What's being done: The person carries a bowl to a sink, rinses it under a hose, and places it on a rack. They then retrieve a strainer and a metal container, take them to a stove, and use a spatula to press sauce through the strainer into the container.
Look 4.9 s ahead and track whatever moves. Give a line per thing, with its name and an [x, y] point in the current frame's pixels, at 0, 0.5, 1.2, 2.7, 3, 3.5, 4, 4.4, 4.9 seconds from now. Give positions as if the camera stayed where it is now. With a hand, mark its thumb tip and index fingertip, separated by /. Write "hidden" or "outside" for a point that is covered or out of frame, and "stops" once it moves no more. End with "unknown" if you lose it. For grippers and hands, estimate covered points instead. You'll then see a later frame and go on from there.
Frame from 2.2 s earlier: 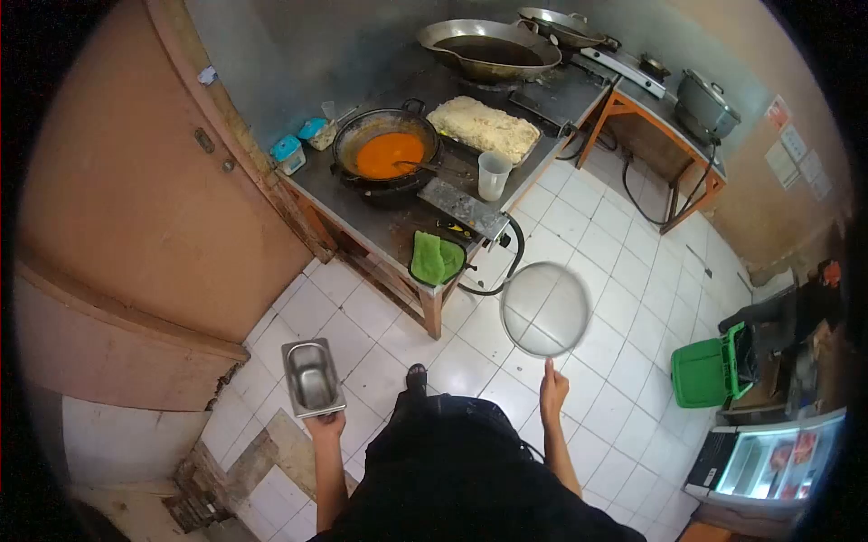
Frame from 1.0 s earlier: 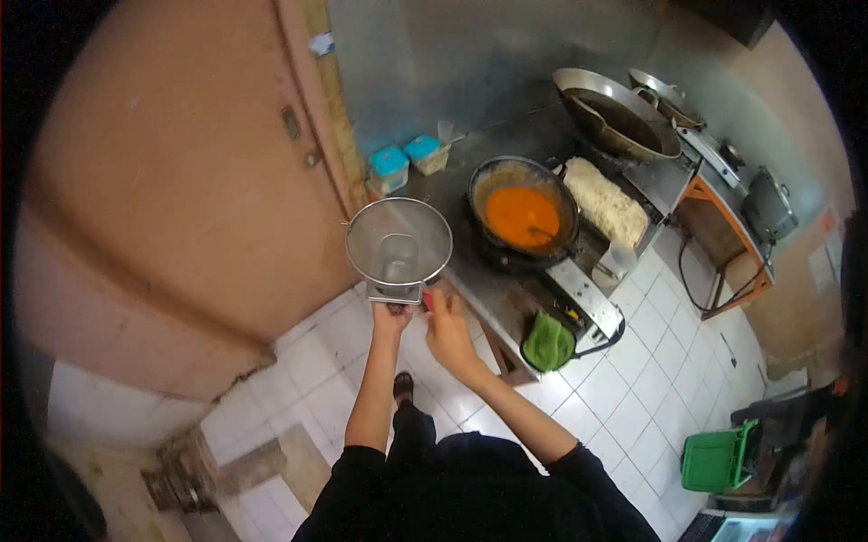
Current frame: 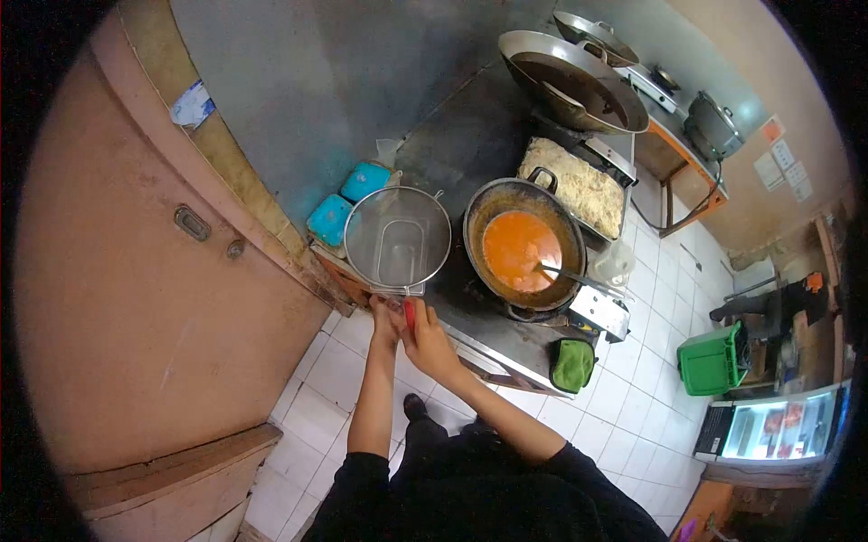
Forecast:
green cloth with black trim: [572, 364] [572, 364] [572, 364] [619, 383] [553, 407] [541, 420] [525, 432] [523, 390] [510, 305]
left hand: [377, 295]/[395, 291] [385, 337]/[406, 335] [385, 367]/[408, 365] [618, 399]/[606, 373] [554, 401]/[546, 395] [540, 429]/[537, 423] [538, 448]/[533, 424] [525, 394]/[517, 381] [529, 313]/[519, 314]
right hand: [407, 328]/[414, 298] [409, 334]/[416, 302] [528, 362]/[527, 349] [667, 378]/[649, 379] [604, 395]/[589, 403] [576, 418]/[577, 416] [550, 441]/[551, 425] [549, 393]/[555, 373] [558, 321]/[564, 308]

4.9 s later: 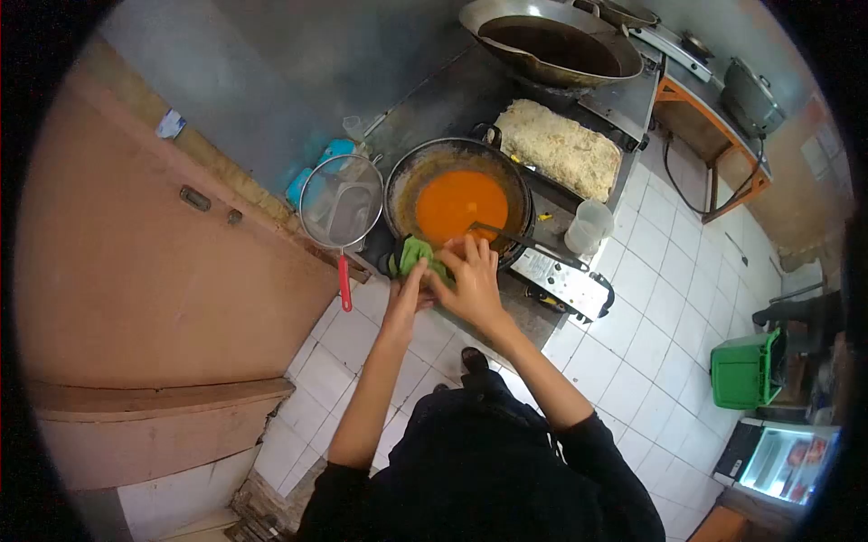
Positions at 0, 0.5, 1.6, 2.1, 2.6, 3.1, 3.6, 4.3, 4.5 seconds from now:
green cloth with black trim: [418, 259] [435, 265] [373, 270] [358, 289] [330, 302] [272, 317] [245, 304] [248, 276] [248, 272]
black two-handled wok: [458, 202] [459, 203] [430, 196] [422, 214] [391, 225] [314, 237] [269, 234] [263, 214] [264, 211]
slotted metal spatula: [519, 240] [520, 241] [523, 210] [453, 235] [459, 202] [367, 248] [336, 207] [324, 157] [325, 156]
left hand: [417, 264]/[423, 268] [420, 261]/[426, 261] [367, 257]/[374, 249] [357, 274]/[364, 266] [331, 289]/[339, 282] [273, 304]/[276, 298] [245, 301]/[243, 301] [248, 282]/[249, 278] [247, 279]/[249, 276]
right hand: [436, 273]/[447, 259] [572, 234]/[577, 232] [565, 192]/[571, 186] [491, 249]/[503, 248] [482, 214]/[499, 219] [375, 247]/[389, 240] [345, 196]/[365, 184] [335, 134]/[351, 125] [336, 133]/[354, 123]

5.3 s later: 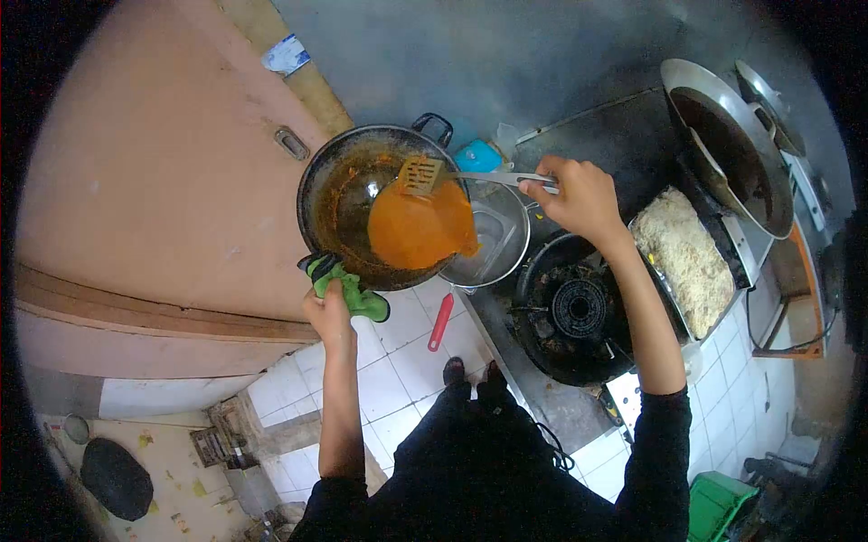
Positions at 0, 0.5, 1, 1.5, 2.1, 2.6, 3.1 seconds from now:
right hand: [527, 185]/[548, 181] [523, 181]/[542, 174] [517, 179]/[538, 171] stops

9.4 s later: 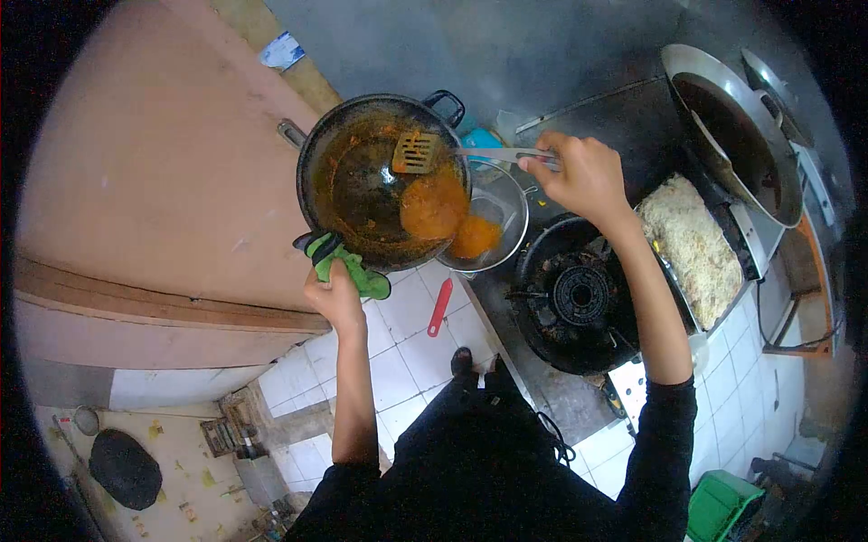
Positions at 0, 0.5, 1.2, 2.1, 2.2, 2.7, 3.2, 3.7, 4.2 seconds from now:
green cloth with black trim: [346, 267] [347, 272] [347, 281] [347, 297] [348, 302] [481, 358] [540, 354] [524, 358] [559, 421]
black two-handled wok: [384, 183] [385, 190] [382, 194] [378, 199] [385, 199] [570, 284] [595, 292] stops
slotted metal spatula: [475, 152] [471, 151] [490, 148] [479, 219] [489, 210] [692, 334] [680, 378] [674, 361] [656, 356]
left hand: [336, 262]/[341, 257] [333, 264]/[339, 263] [328, 270]/[335, 267] [328, 282]/[334, 281] [331, 286]/[336, 285] [475, 338]/[485, 336] [537, 343]/[540, 349] [517, 361]/[517, 356] [550, 421]/[549, 410]
right hand: [527, 162]/[547, 153] [531, 163]/[555, 160] [567, 172]/[583, 162] [546, 262]/[562, 262] [574, 273]/[594, 274] [715, 424]/[720, 434] [685, 446]/[692, 447] [683, 431]/[688, 433] [672, 415]/[684, 415]

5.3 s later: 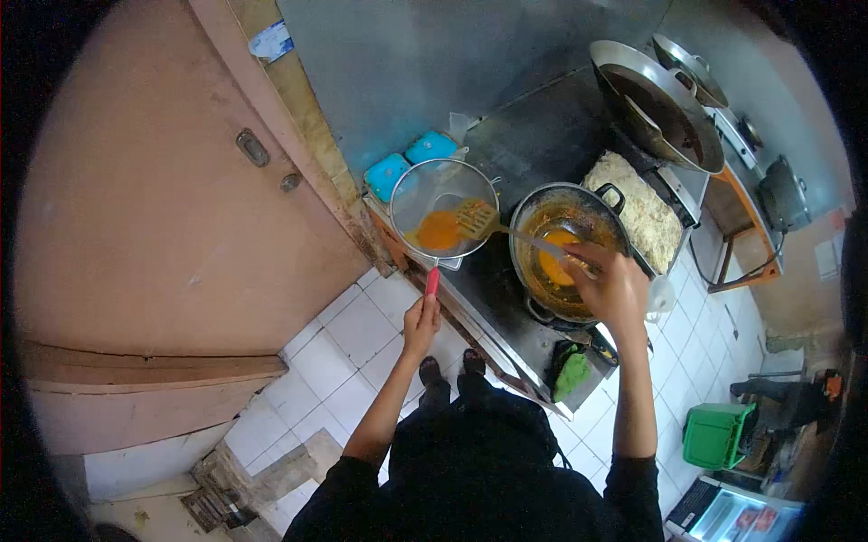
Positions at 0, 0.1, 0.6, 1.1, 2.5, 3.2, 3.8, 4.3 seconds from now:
mesh strainer with red handle: [443, 209] [441, 211] [430, 207] [434, 205] [450, 202] [455, 208] [475, 210] [662, 245]
slotted metal spatula: [521, 236] [509, 234] [484, 209] [479, 203] [520, 193] [527, 208] [533, 211] [674, 259]
left hand: [430, 295]/[438, 311] [430, 296]/[437, 313] [422, 292]/[430, 308] [422, 291]/[430, 309] [424, 290]/[431, 311] [419, 289]/[427, 310] [424, 288]/[431, 307] [525, 311]/[519, 334]
right hand: [572, 266]/[578, 252] [550, 253]/[556, 240] [525, 204]/[531, 193] [516, 199]/[522, 188] [571, 219]/[567, 203] [571, 234]/[564, 215] [574, 236]/[573, 220] [700, 308]/[709, 295]

